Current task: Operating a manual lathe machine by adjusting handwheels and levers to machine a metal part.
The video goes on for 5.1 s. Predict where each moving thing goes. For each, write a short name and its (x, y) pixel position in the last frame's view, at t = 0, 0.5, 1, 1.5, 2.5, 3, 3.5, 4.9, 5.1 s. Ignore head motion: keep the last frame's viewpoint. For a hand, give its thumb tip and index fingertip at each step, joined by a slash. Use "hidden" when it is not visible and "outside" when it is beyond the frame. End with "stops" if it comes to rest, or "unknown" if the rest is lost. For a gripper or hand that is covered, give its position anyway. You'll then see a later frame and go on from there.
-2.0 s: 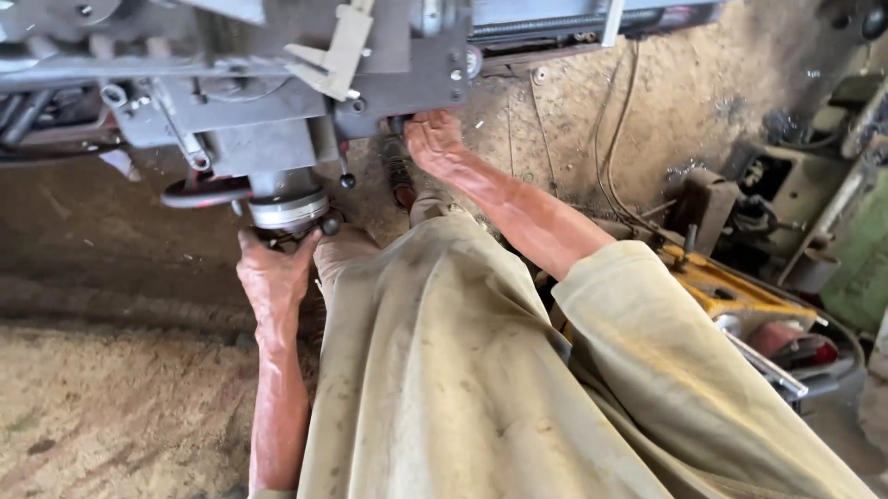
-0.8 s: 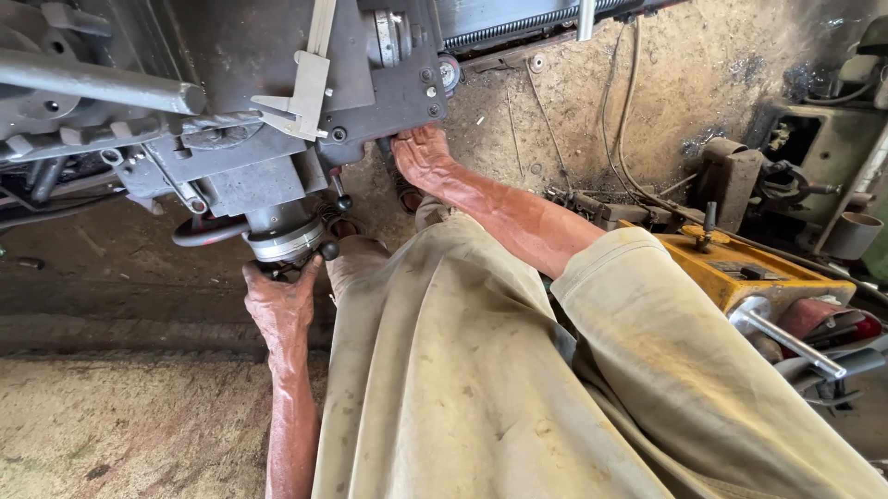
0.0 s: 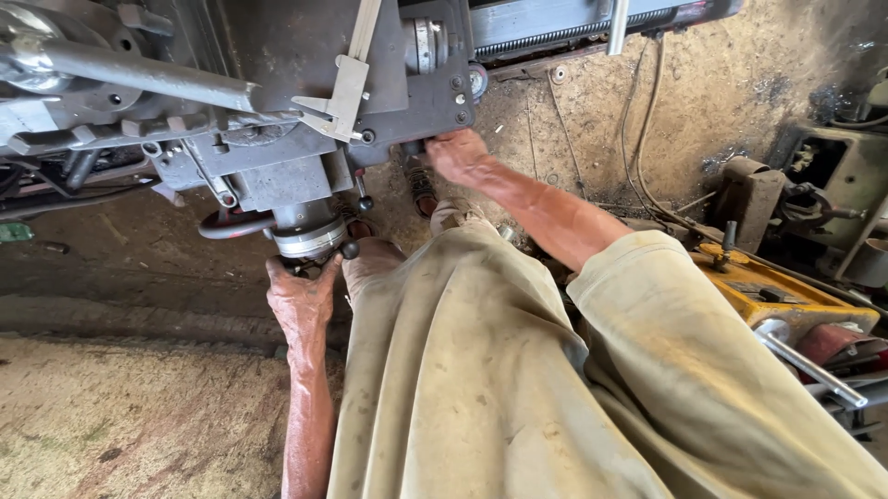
silver dial handwheel with ball crank: (311, 249) (311, 248) (306, 251) (303, 251) (294, 249) (291, 249) (288, 249) (278, 252) (278, 252)
lever with black ball knob: (415, 147) (416, 146) (413, 146) (407, 147) (400, 146) (399, 146) (393, 149) stops
left hand: (339, 254)/(289, 262) (336, 259)/(288, 268) (326, 257)/(286, 270) (320, 259)/(284, 272) (319, 259)/(281, 271) (315, 258)/(279, 272) (308, 260)/(272, 274) (301, 261)/(266, 277) (300, 262)/(266, 276)
right hand: (424, 145)/(432, 154) (417, 155)/(429, 146) (408, 167)/(425, 154) (401, 160)/(419, 149) (397, 161)/(414, 149) (399, 161)/(414, 150) (392, 164)/(409, 152) stops

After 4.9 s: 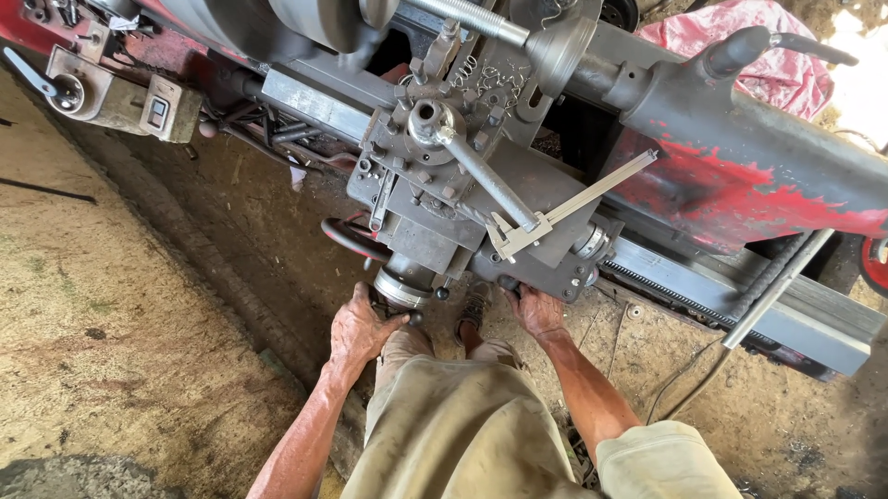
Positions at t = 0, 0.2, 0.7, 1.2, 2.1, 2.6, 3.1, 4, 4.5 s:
silver dial handwheel with ball crank: (398, 298) (398, 297) (393, 297) (391, 296) (386, 294) (382, 293) (381, 291) (375, 289) (373, 288)
lever with black ball knob: (508, 281) (507, 281) (505, 281) (502, 280) (497, 277) (495, 276) (493, 274) stops
left hand: (410, 317)/(373, 307) (409, 317)/(373, 306) (405, 314)/(369, 305) (404, 314)/(366, 303) (395, 311)/(360, 299) (394, 310)/(358, 298) (393, 308)/(356, 289) (386, 306)/(352, 295) (383, 304)/(348, 294)
right hand: (502, 292)/(518, 292) (498, 292)/(514, 293) (497, 290)/(513, 290) (498, 292)/(513, 291) (492, 290)/(509, 290) (490, 288)/(505, 289) (486, 285)/(501, 287) stops

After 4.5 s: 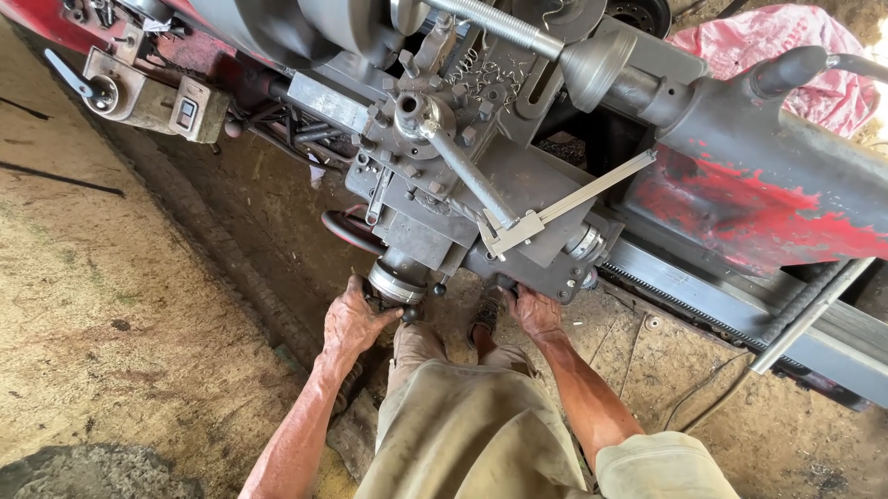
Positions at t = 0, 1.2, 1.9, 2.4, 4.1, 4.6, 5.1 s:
silver dial handwheel with ball crank: (393, 294) (386, 293) (386, 296) (387, 297) (417, 329) stops
large dark handwheel with red spokes: (358, 231) (358, 231) (358, 231) (358, 231) (359, 236) (371, 245) (377, 254)
lever with black ball knob: (506, 281) (502, 281) (505, 287) (510, 287) (564, 338) stops
left hand: (402, 311)/(368, 298) (386, 309)/(356, 286) (354, 306)/(345, 291) (400, 333)/(390, 341) (331, 256)/(336, 248) (345, 254)/(347, 267) (346, 255)/(347, 257)
right hand: (502, 293)/(517, 289) (497, 289)/(512, 286) (493, 290)/(509, 286) (490, 288)/(506, 289) (582, 257)/(589, 263) (618, 283)/(622, 279) (592, 281)/(638, 264)

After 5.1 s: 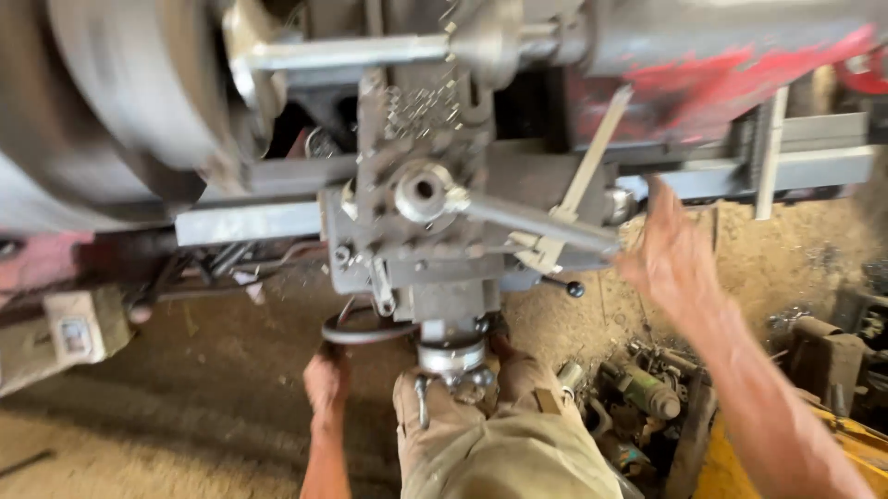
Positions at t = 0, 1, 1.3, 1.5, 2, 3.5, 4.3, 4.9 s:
silver dial handwheel with ball crank: (452, 369) (465, 362) (462, 362) (453, 360) (456, 347) (465, 322) (429, 346) (424, 356)
large dark handwheel with red spokes: (370, 326) (391, 316) stops
lever with black ball knob: (573, 288) (573, 288) (573, 288) (573, 288) (573, 288) (549, 251) (534, 262) (524, 267)
left hand: (340, 345)/(341, 346) (416, 332)/(420, 327) (360, 344)/(360, 342) (348, 393)/(349, 394) (410, 391)/(393, 388) (486, 365)/(469, 372) (500, 366)/(470, 366) (506, 364)/(466, 369)
right hand: (608, 226)/(642, 184) (461, 406)/(462, 390) (510, 396)/(500, 411) (480, 376)/(478, 397) (482, 426)/(488, 420) (608, 247)/(616, 242) (628, 256)/(627, 258) (557, 279)/(571, 275)

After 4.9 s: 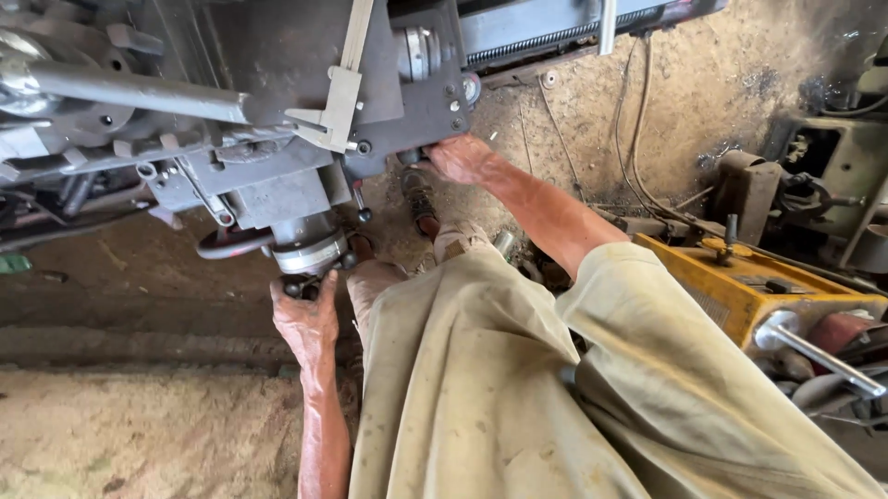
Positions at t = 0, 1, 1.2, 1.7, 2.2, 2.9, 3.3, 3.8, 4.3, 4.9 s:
silver dial handwheel with ball crank: (311, 266) (306, 268) (304, 267) (300, 265) (294, 269) (289, 270) (287, 272) (285, 272) (281, 273) (276, 273)
lever with black ball knob: (411, 155) (403, 159) (404, 157) (405, 157) (401, 156) (400, 157) (396, 158) (386, 162) stops
left hand: (337, 270)/(299, 281) (320, 273)/(290, 285) (320, 273)/(290, 285) (313, 272)/(286, 285) (309, 274)/(283, 285) (303, 276)/(278, 288) (300, 276)/(275, 289) (297, 278)/(272, 291) (294, 280)/(267, 292) (291, 279)/(263, 291)
right hand: (416, 166)/(436, 159) (404, 168)/(415, 152) (408, 168)/(416, 150) (411, 167)/(417, 150) (406, 167)/(414, 149) (411, 163)/(422, 151) (402, 173)/(414, 163) (385, 171)/(398, 158) stops

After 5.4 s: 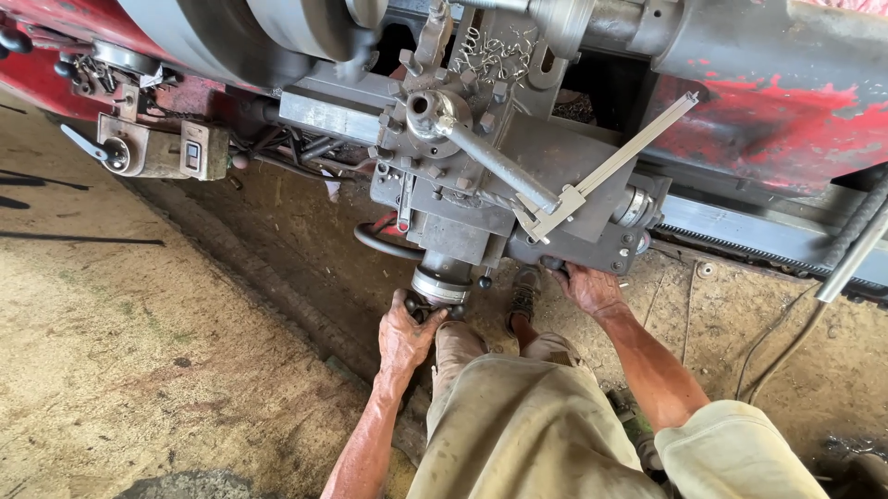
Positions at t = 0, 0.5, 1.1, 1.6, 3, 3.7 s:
silver dial handwheel with ball crank: (437, 297) (434, 296) (433, 293) (429, 292) (421, 290) (416, 289)
lever with black ball knob: (551, 262) (550, 261) (551, 258) (547, 259) (538, 256) (533, 256)
left hand: (447, 307)/(417, 301) (445, 305)/(415, 298) (440, 306)/(411, 299) (437, 305)/(406, 297) (429, 299)/(398, 290) (425, 296)/(395, 291)
right hand: (552, 271)/(566, 267) (549, 270)/(564, 268) (542, 266)/(558, 266) (539, 270)/(553, 264) (536, 270)/(549, 266) (534, 267)/(546, 262)

